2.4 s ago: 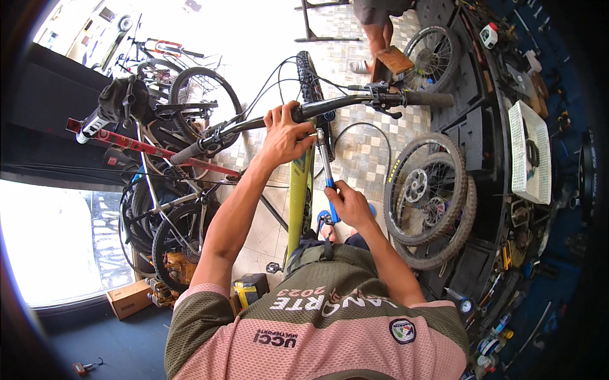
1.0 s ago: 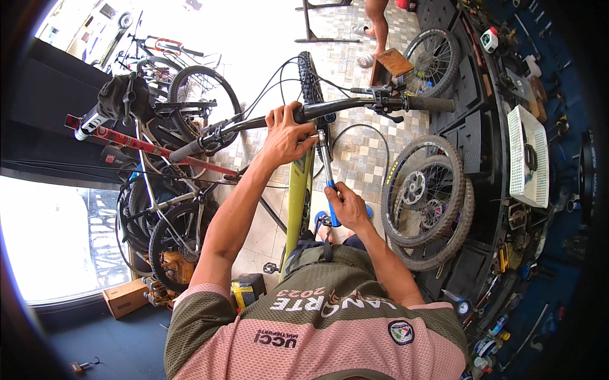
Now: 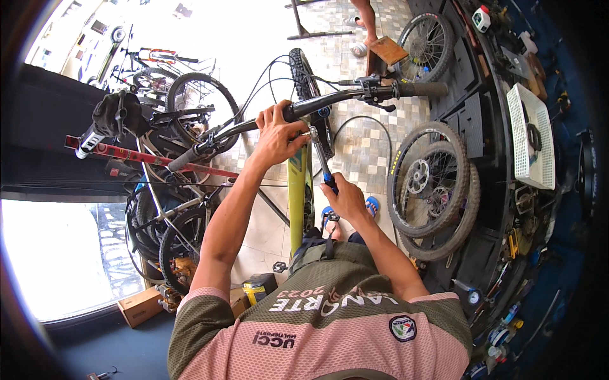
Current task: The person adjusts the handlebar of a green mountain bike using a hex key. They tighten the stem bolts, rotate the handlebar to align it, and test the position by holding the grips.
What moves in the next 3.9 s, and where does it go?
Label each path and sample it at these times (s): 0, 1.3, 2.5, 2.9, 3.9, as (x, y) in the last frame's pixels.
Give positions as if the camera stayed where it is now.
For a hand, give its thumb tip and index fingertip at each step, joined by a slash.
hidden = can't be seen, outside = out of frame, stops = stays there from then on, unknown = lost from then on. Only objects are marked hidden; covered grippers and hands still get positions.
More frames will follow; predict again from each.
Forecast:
right hand: (322, 186)/(333, 184) (313, 145)/(319, 134) (323, 200)/(319, 195) (322, 202)/(322, 196) (321, 179)/(325, 165)

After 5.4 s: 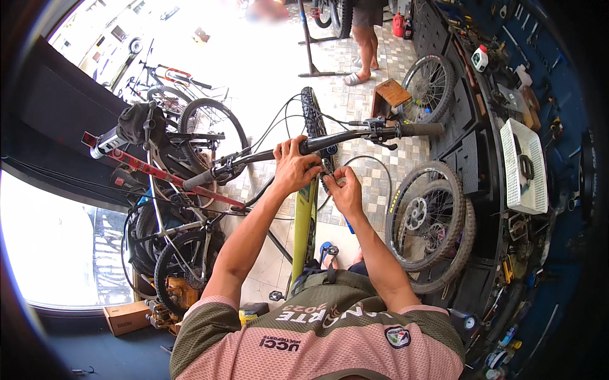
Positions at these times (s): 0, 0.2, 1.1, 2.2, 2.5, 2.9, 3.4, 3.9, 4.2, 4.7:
blue-handled torque wrench: (338, 202) (338, 203) (339, 197) (329, 194) (329, 193) (330, 187) (331, 183) stops
right hand: (324, 178)/(334, 177) (324, 177)/(334, 175) (333, 170)/(326, 174) (321, 174)/(320, 167) (320, 173)/(319, 167) (321, 170)/(321, 160) (321, 170)/(321, 155) stops

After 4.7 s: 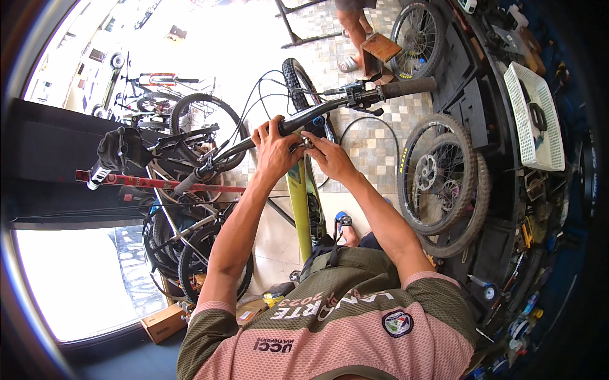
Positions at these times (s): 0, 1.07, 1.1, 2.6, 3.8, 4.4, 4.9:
blue-handled torque wrench: (321, 158) (316, 174) (316, 175) (319, 164) (323, 168) (328, 175) (326, 183)
right hand: (309, 151)/(305, 131) (304, 155)/(305, 141) (304, 155)/(305, 141) (307, 152)/(303, 130) (324, 174)/(325, 173) (328, 184)/(335, 192) (323, 184)/(328, 204)

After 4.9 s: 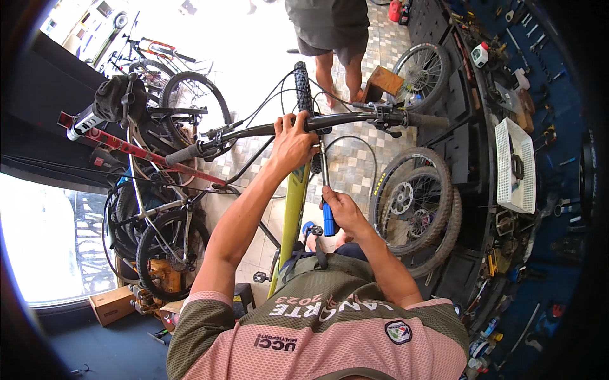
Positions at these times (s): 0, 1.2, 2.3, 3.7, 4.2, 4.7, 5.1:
blue-handled torque wrench: (325, 187) (327, 187) (328, 182) (326, 162) stops
right hand: (324, 188)/(322, 209) (325, 190)/(327, 205) (327, 187)/(327, 197) (316, 161)/(316, 160) (325, 145)/(313, 150) (319, 148)/(318, 138) (318, 149)/(320, 143)

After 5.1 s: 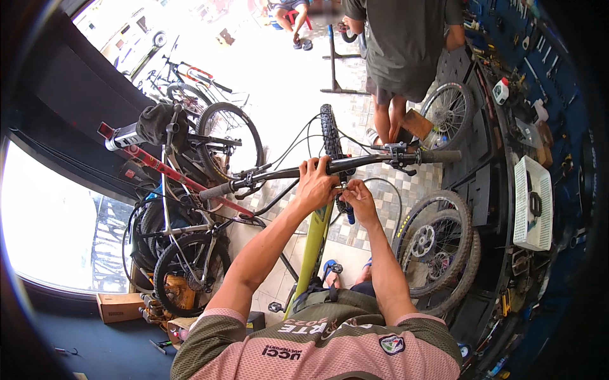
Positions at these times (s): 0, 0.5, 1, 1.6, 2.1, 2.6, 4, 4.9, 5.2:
blue-handled torque wrench: (346, 203) (348, 203) (346, 204) (341, 204) (343, 204) (343, 202) (348, 217) stops
left hand: (335, 192)/(336, 185) (337, 192)/(336, 184) (332, 192)/(333, 184) (325, 192)/(327, 182) (326, 193)/(327, 183) (328, 192)/(329, 183) (339, 189)/(338, 181) (327, 203)/(334, 177) (329, 203)/(333, 179)
right hand: (343, 192)/(346, 186) (347, 185)/(346, 184) (344, 189)/(339, 184) (337, 192)/(333, 185) (337, 191)/(337, 185) (332, 199)/(340, 191) (340, 235)/(342, 234) (344, 214)/(349, 190) (342, 208)/(346, 189)

